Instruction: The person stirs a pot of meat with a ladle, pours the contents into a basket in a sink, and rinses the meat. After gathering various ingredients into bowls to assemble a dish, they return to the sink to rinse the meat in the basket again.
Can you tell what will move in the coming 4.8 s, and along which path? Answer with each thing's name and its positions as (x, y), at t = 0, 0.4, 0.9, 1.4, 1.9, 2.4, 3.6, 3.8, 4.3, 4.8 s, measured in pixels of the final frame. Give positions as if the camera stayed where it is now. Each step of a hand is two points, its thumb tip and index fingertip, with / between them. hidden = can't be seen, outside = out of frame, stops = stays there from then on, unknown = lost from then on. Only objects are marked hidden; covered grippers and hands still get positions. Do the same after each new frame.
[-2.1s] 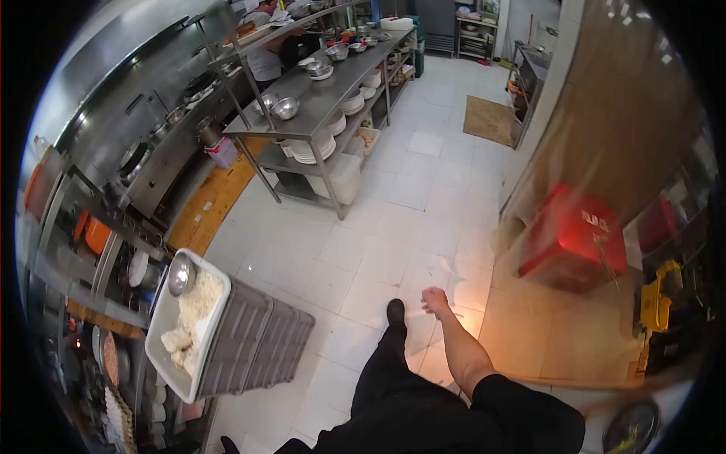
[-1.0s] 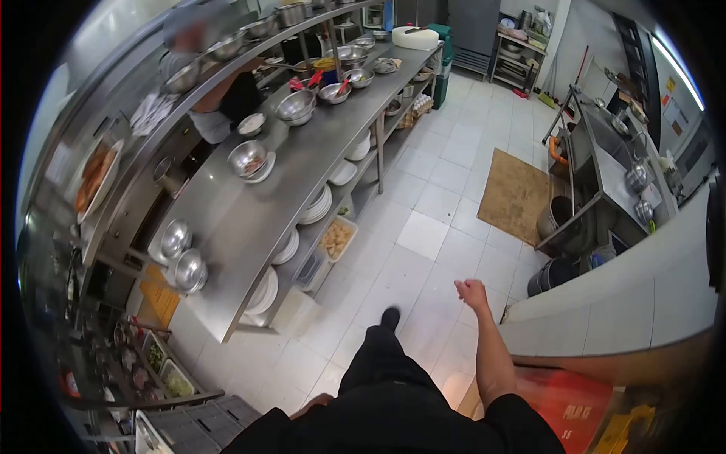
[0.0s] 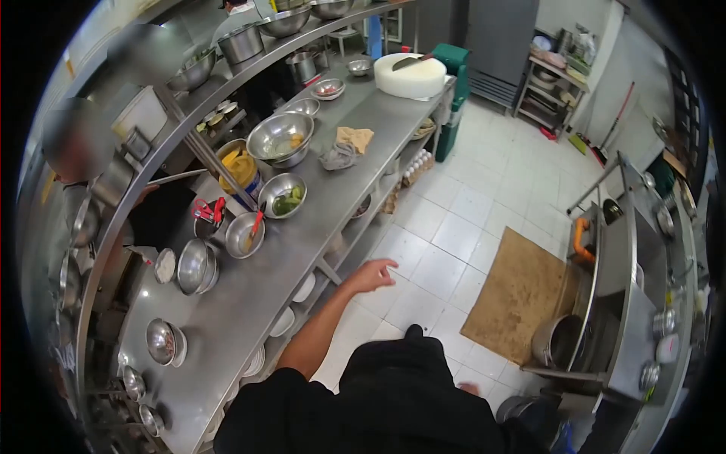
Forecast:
small golden fried food piece: (294, 144) (294, 144) (295, 141) (289, 131) (242, 77) (209, 83) (207, 80) (210, 80) (226, 66) hidden
golden fried food chunk: (297, 137) (297, 137) (297, 137) (283, 107) (261, 55) hidden (221, 72) (221, 72) (221, 72) hidden
bite-sized fried food morsel: hidden hidden hidden hidden hidden hidden (384, 152) (412, 156) (465, 123) hidden
left hand: (392, 281)/(396, 266) (287, 140)/(284, 134) (293, 141)/(290, 137) (291, 132)/(283, 129) (251, 74)/(239, 72) (208, 83)/(200, 83) (209, 85)/(205, 76) (209, 84)/(205, 79) (235, 69)/(227, 71) (458, 226)/(455, 232)
right hand: (456, 385)/(455, 381) (512, 231)/(510, 227) (372, 122)/(369, 121) (300, 134)/(294, 135) (280, 51)/(275, 47) (228, 62)/(214, 61) (384, 153)/(382, 150) (414, 157)/(411, 155) (467, 122)/(464, 119) (614, 95)/(611, 90)

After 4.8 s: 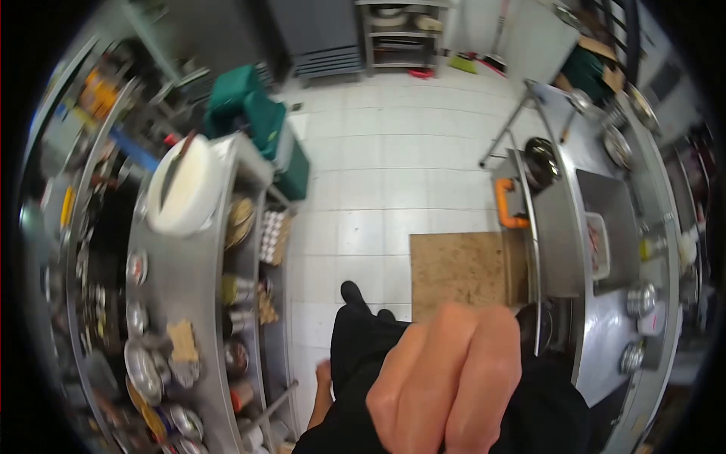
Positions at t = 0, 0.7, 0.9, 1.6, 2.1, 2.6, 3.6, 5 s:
curved chrome faucet spout: hidden (664, 228) (664, 228) (664, 228) (664, 228) (666, 218) (665, 209) (666, 210)
left hand: (328, 354)/(329, 357) (407, 188)/(406, 189) (479, 160)/(478, 160) (501, 194)/(496, 197) (523, 189)/(520, 191) (521, 179)/(518, 181) (495, 198)/(492, 202) (519, 180)/(513, 184)
right hand: outside (662, 135)/(656, 122) (672, 152)/(669, 145) (631, 230)/(628, 227) (634, 225)/(629, 224) (658, 208)/(661, 213) (637, 197)/(632, 196) (667, 199)/(664, 197)

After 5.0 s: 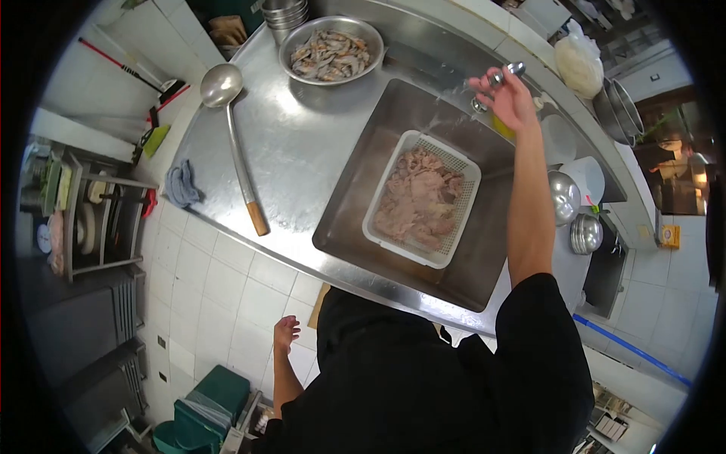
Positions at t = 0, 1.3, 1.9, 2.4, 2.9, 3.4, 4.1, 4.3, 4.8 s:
curved chrome faucet spout: (508, 72) (535, 85) stops
left hand: (293, 318)/(295, 317) (293, 321)/(295, 319) (289, 320)/(291, 317) (368, 199)/(371, 191) (518, 149)/(516, 145) (487, 117)/(496, 122) (478, 131)/(496, 138) (481, 112)/(508, 119) (463, 148)/(484, 156)
right hand: (504, 72)/(493, 76) (452, 236)/(451, 243) (491, 172)/(491, 181) (492, 135)/(486, 140) (494, 274)/(490, 276) (490, 127)/(489, 118) (509, 124)/(500, 115) (517, 129)/(508, 117) (507, 117)/(494, 105)

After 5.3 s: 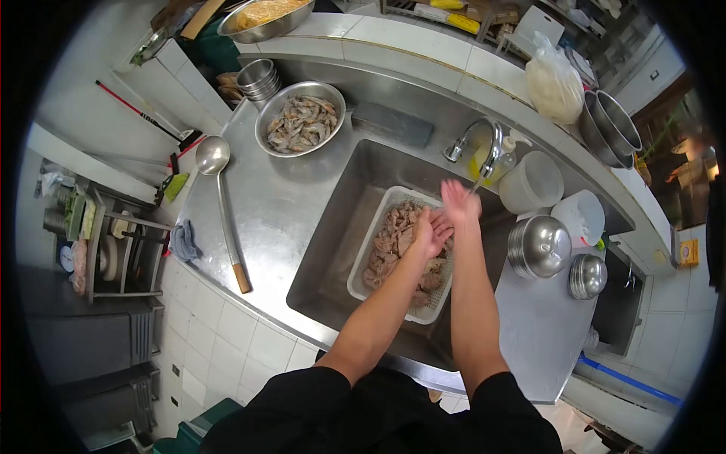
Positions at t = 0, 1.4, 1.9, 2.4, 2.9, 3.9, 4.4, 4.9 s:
steel ladle with wooden handle: (225, 213) (225, 213) (225, 213) (224, 212) (358, 286) (408, 316) (445, 295) (447, 300)
left hand: (427, 205)/(447, 208) (422, 216)/(439, 219) (482, 204)/(479, 201) (241, 259)/(226, 251) (337, 354)/(326, 325) (289, 347)/(293, 336) (295, 341)/(297, 333) (343, 312)/(348, 308)
right hand: (463, 184)/(454, 179) (445, 177)/(440, 178) (462, 241)/(460, 240) (376, 299)/(377, 292) (342, 312)/(345, 303) (393, 328)/(393, 324) (441, 336)/(451, 320) (442, 315)/(438, 311)

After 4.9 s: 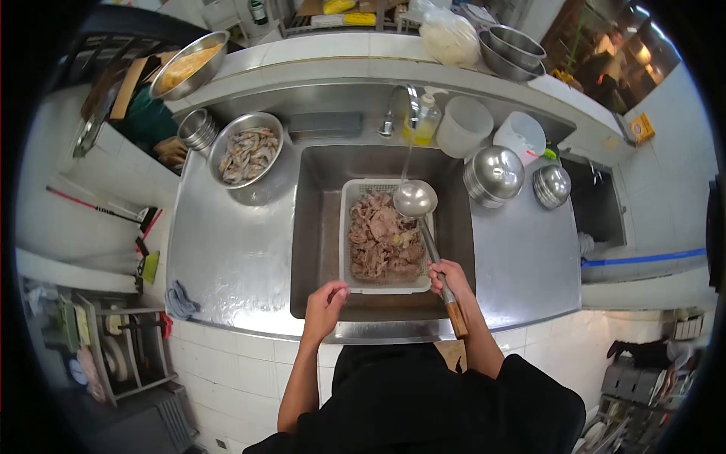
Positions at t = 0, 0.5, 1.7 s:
steel ladle with wooden handle: (431, 250) (437, 237) (354, 352)
left hand: (343, 291)/(346, 287) (429, 141)/(433, 152) (300, 420)/(295, 411)
right hand: (432, 263)/(427, 263) (438, 263)/(430, 259) (342, 358)/(346, 359)

